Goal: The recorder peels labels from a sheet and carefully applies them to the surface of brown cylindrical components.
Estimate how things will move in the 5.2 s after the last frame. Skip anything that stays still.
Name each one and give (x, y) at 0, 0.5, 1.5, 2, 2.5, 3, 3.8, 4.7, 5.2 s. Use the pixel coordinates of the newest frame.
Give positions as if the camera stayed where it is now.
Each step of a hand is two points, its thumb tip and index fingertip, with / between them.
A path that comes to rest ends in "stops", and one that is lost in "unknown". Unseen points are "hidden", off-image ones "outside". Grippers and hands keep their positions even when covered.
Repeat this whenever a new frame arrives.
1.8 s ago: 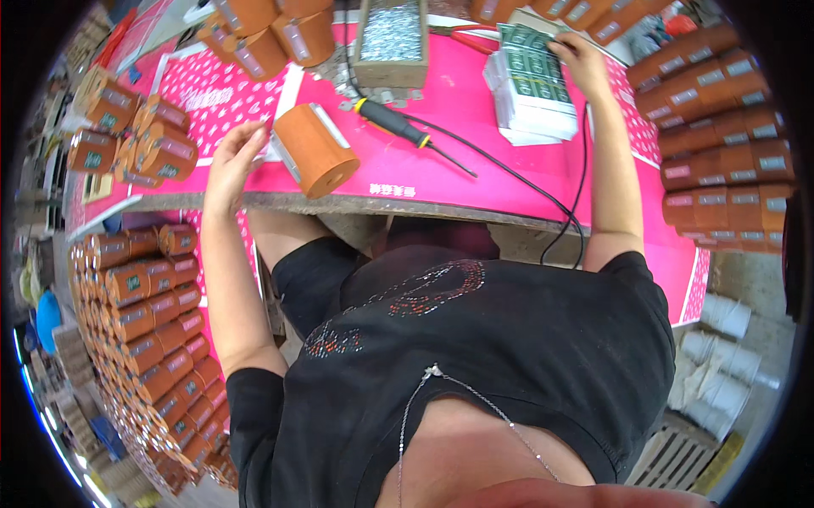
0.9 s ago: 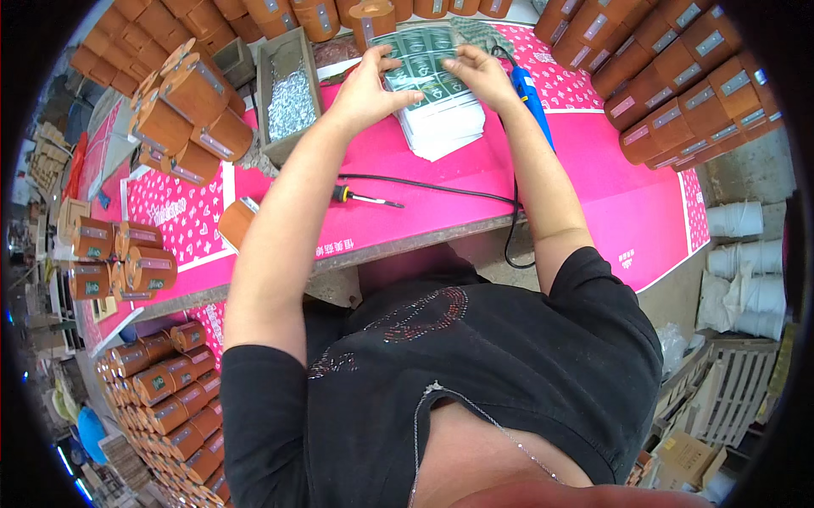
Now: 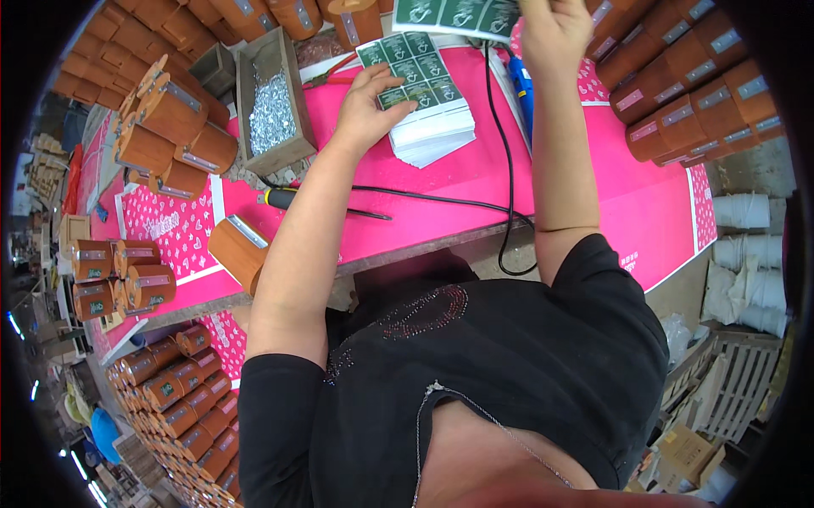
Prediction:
sheet of green labels with white backing: (455, 15) (338, 98) (339, 151) (324, 154) (330, 148) (334, 142) (347, 142) (393, 131) (393, 131)
single green label: hidden hidden hidden hidden hidden hidden hidden (285, 247) (240, 241)
left hand: (410, 109)/(399, 80) (306, 175)/(298, 159) (307, 218)/(301, 206) (308, 216)/(313, 207) (316, 210)/(320, 204) (320, 205)/(318, 203) (284, 226)/(306, 227) (254, 303)/(241, 288) (222, 265)/(214, 257)
right hand: outside (334, 88)/(354, 38) (344, 139)/(334, 133) (343, 153)/(330, 133) (324, 207)/(315, 196) (326, 203)/(327, 197) (315, 224)/(301, 214) (288, 248)/(287, 241) (232, 238)/(238, 233)

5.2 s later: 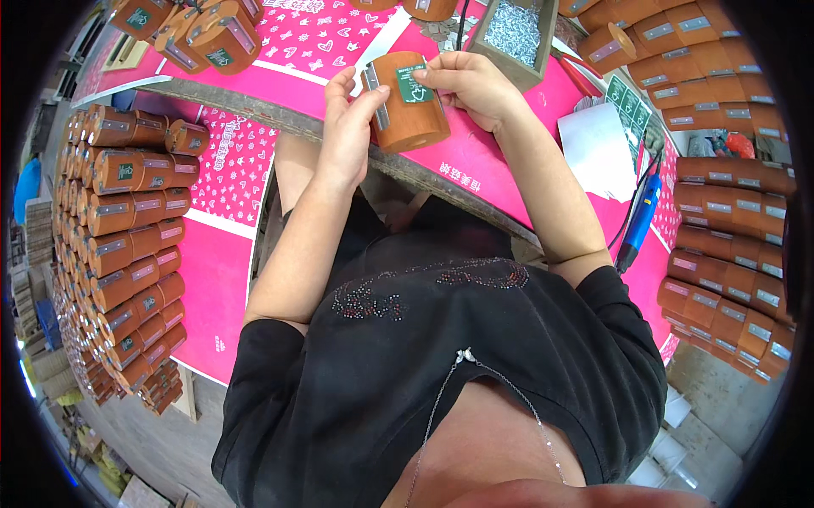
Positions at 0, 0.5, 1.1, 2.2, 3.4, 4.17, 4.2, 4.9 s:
brown cylinder with metal strips: (406, 102) (406, 101) (406, 101) (407, 103) (403, 104) (398, 134) (395, 132) outside
single green label: (415, 84) (411, 88) (412, 88) (415, 89) (408, 91) (403, 146) (399, 147) hidden
left hand: (378, 84)/(353, 68) (406, 95)/(365, 65) (399, 99)/(365, 67) (400, 103)/(369, 64) (406, 105)/(368, 63) (407, 134)/(404, 55) (404, 140)/(408, 54) outside
right hand: (414, 74)/(418, 75) (411, 79)/(417, 80) (408, 82)/(416, 85) (404, 88)/(426, 83) (414, 58)/(409, 61) (405, 105)/(414, 77) (409, 104)/(414, 76) (520, 98)/(520, 84)

